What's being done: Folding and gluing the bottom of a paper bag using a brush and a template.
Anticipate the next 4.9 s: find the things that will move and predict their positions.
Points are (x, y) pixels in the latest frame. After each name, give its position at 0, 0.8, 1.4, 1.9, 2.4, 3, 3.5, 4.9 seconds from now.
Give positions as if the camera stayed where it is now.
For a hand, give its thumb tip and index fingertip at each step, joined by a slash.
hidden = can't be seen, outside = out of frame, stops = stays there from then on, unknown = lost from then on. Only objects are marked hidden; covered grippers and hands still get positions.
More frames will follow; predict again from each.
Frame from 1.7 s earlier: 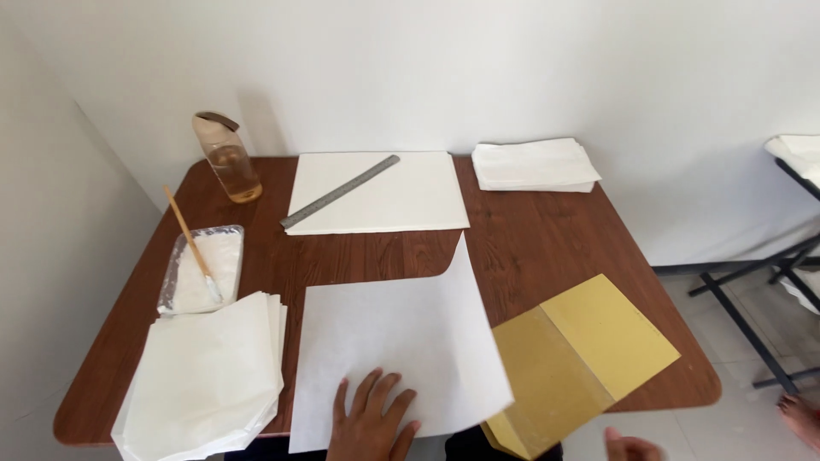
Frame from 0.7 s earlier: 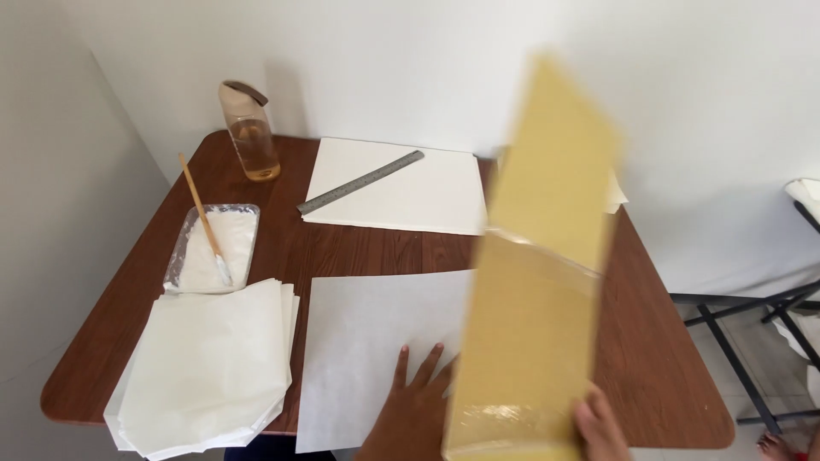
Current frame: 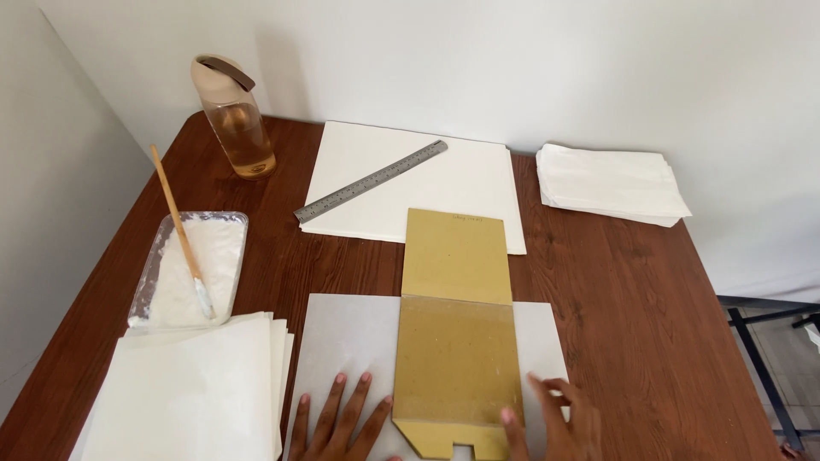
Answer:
white paper sheet: (382, 378) (382, 378) (382, 378) (382, 378) (382, 378) (382, 378) (432, 394) (439, 399)
yellow cardboard template: (457, 330) (449, 293) (459, 299) stops
left hand: (400, 450)/(388, 393) (394, 441)/(385, 391) (384, 434)/(385, 392) (383, 437)/(386, 391) (393, 449)/(385, 391) (396, 447)/(342, 388) (389, 425)/(417, 418) (422, 453)/(415, 376)
right hand: (505, 410)/(532, 378) (524, 456)/(504, 417) (528, 446)/(505, 418) (543, 437)/(505, 418) (531, 434)/(506, 412) (520, 449)/(502, 411) (491, 442)/(506, 407) outside/(484, 422)

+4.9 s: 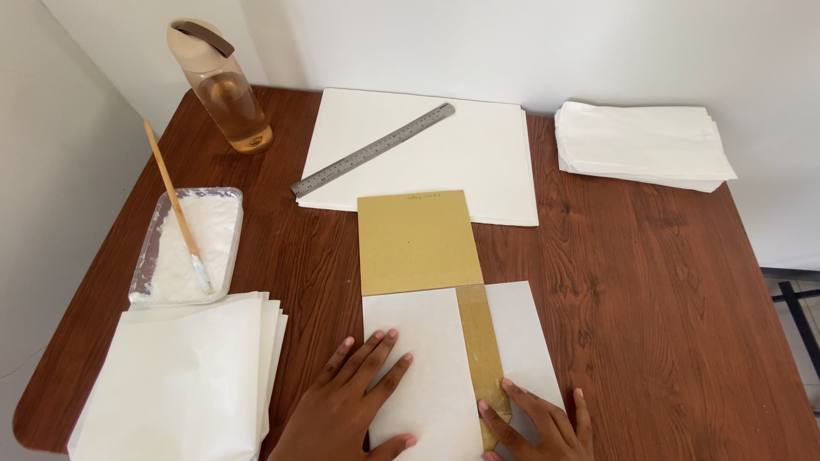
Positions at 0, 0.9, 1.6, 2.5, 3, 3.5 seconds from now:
left hand: (416, 433)/(409, 355) (428, 396)/(421, 330) (426, 383)/(421, 322) (424, 353)/(426, 300) (426, 353)/(428, 299) (439, 367)/(431, 297)
right hand: (481, 444)/(484, 404) (494, 446)/(486, 406) outside outside/(377, 451) (407, 460)/(369, 448) (446, 457)/(427, 424)

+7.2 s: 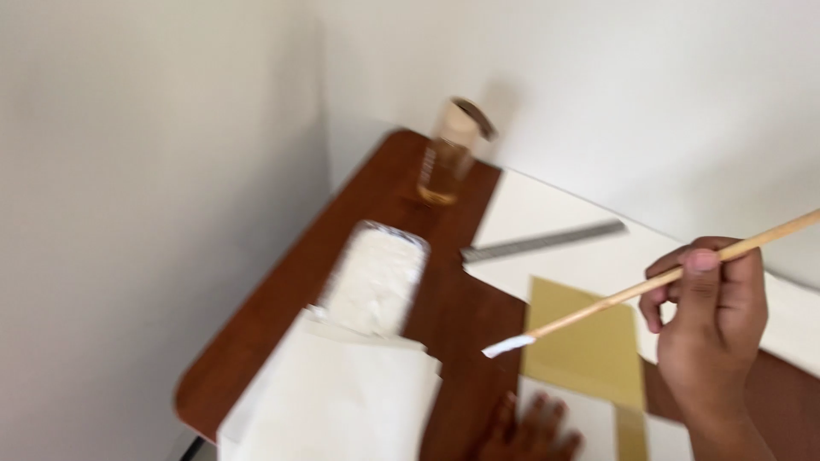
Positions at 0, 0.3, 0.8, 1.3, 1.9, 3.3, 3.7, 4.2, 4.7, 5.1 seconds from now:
wooden glue brush: (666, 278) outside outside outside outside outside outside outside outside outside
left hand: (570, 451)/(575, 431) outside/(583, 434) outside/(615, 458) outside/(615, 455) outside/(612, 446) outside/(614, 446) outside/(614, 445) outside/(617, 446) outside/(615, 444) outside/(614, 445)
right hand: (705, 250)/(687, 265) outside outside outside outside outside outside outside outside outside

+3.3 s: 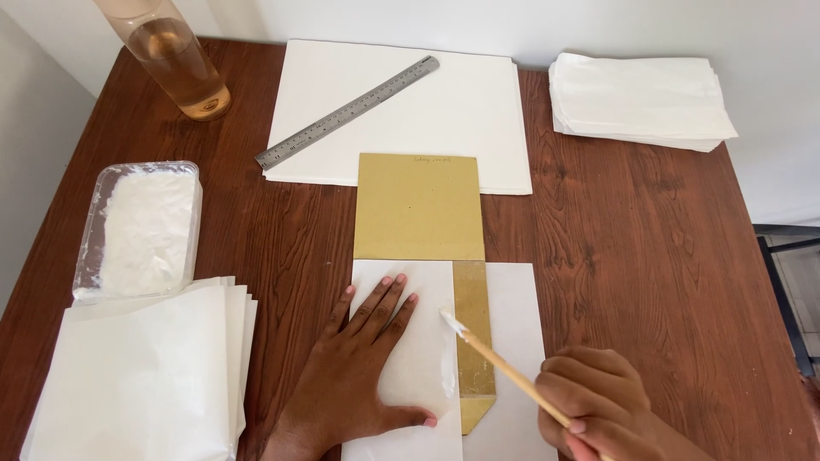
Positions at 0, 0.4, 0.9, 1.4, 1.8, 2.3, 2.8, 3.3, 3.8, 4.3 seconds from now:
wooden glue brush: (545, 405) (628, 386) (607, 326) (561, 396) (633, 359) (605, 315) (585, 346) (573, 382) (597, 367) (612, 342)
right hand: (575, 419)/(586, 434) (599, 363)/(619, 379) (613, 317)/(614, 314) (581, 411)/(584, 402) (646, 336)/(650, 349) (614, 305)/(615, 306) (592, 350)/(607, 345) (601, 397)/(612, 388) (610, 380)/(612, 359) (638, 333)/(615, 327)

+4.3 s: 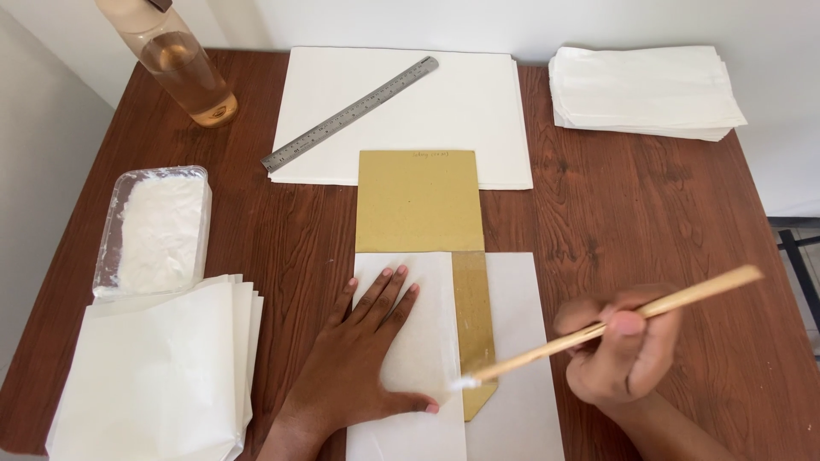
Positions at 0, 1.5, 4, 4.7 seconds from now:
wooden glue brush: (602, 329) (575, 420) hidden (552, 441)
left hand: (440, 411)/(417, 284) (434, 369)/(410, 268) (436, 390)/(407, 268) (435, 402)/(406, 268)
right hand: (626, 319)/(606, 315) (568, 403)/(565, 401) unknown

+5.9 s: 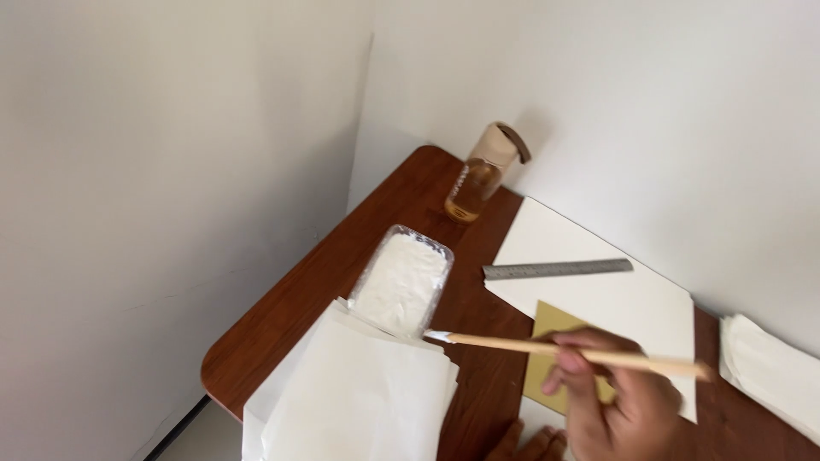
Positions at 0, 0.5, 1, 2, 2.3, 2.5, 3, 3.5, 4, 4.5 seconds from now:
white paper sheet: (545, 420) (545, 420) (545, 420) outside outside outside outside outside outside outside
wooden glue brush: (564, 352) (427, 239) (401, 248) stops
right hand: (564, 354)/(557, 338) (421, 196)/(428, 218) (577, 396)/(573, 387) outside outside outside outside outside outside outside

